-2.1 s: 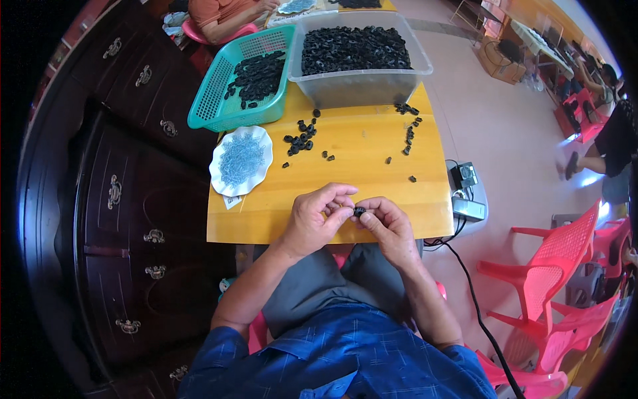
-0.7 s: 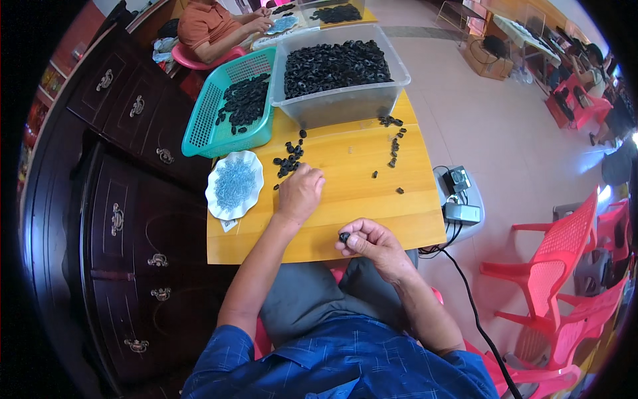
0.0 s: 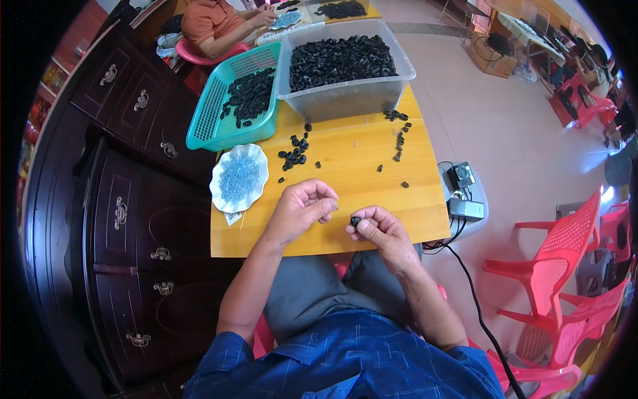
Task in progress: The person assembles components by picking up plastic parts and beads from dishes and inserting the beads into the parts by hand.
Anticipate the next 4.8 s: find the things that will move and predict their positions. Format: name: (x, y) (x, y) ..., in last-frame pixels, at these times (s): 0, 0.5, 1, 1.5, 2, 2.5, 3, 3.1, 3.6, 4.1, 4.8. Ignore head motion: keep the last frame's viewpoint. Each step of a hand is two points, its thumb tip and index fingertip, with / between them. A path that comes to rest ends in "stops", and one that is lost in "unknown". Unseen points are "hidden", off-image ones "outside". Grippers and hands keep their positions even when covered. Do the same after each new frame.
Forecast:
black oval plastic shell: (355, 220) (355, 221) (358, 221) (361, 211) (364, 215) (364, 214) (363, 212) (363, 214) (272, 145) hidden hidden
left hand: (334, 202)/(335, 200) (345, 216)/(349, 211) (349, 216)/(350, 217) (360, 222)/(359, 194) (362, 221)/(368, 202) (366, 219)/(368, 204) (364, 217)/(366, 201) (365, 218)/(367, 202) (275, 156)/(275, 137) (303, 163)/(302, 150) (308, 168)/(304, 162)
right hand: (362, 221)/(355, 217) (360, 224)/(354, 219) (359, 227)/(356, 222) (370, 216)/(361, 213) (376, 215)/(367, 214) (374, 216)/(370, 214) (378, 211)/(370, 210) (378, 212)/(369, 210) (373, 213)/(365, 212) (370, 215)/(363, 215) unknown

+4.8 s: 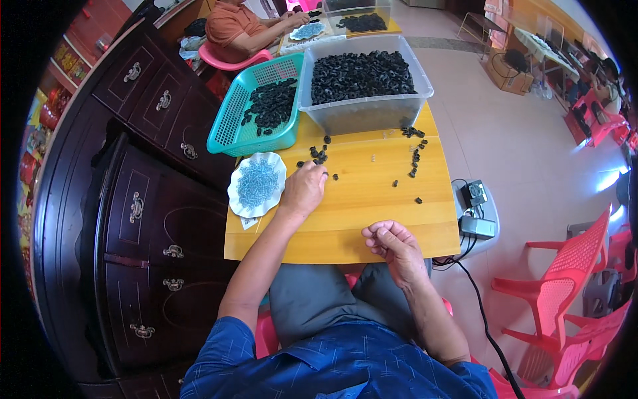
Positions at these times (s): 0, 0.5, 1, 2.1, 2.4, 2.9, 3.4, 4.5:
black oval plastic shell: hidden (373, 220) (378, 227) (377, 225) (376, 225) (369, 236) (365, 237) (373, 230)
small black plastic insert: (335, 177) (335, 177) (335, 177) (335, 177) (335, 177) (335, 177) hidden (362, 217)
tiny translucent blue bead: hidden hidden hidden (367, 195) (368, 222) hidden hidden hidden
left hand: (325, 179)/(322, 173) (368, 218)/(373, 214) (363, 211)/(371, 203) (363, 195)/(363, 193) (362, 221)/(361, 217) (364, 237)/(365, 231) (336, 179)/(329, 165) (357, 215)/(359, 211)

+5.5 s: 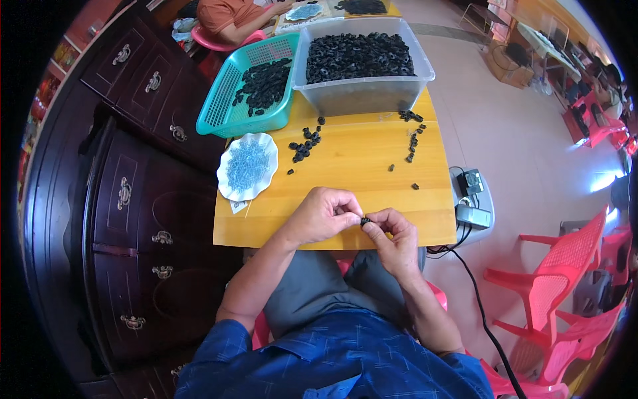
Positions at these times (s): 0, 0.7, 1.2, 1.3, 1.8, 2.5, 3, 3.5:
black oval plastic shell: (366, 221) (377, 209) (375, 213) (375, 212) (374, 208) (372, 207) (353, 192) hidden
left hand: (358, 218)/(358, 218) (376, 221)/(380, 194) (376, 219)/(381, 201) (377, 221)/(382, 203) (376, 215)/(378, 197) (371, 216)/(377, 196) (356, 203)/(359, 187) (278, 114)/(271, 92)
right hand: (367, 227)/(368, 222) (385, 212)/(377, 211) (386, 214)/(383, 215) (385, 215)/(382, 215) (390, 211)/(377, 209) (385, 212)/(370, 209) (380, 213)/(368, 207) (371, 221)/(362, 214)

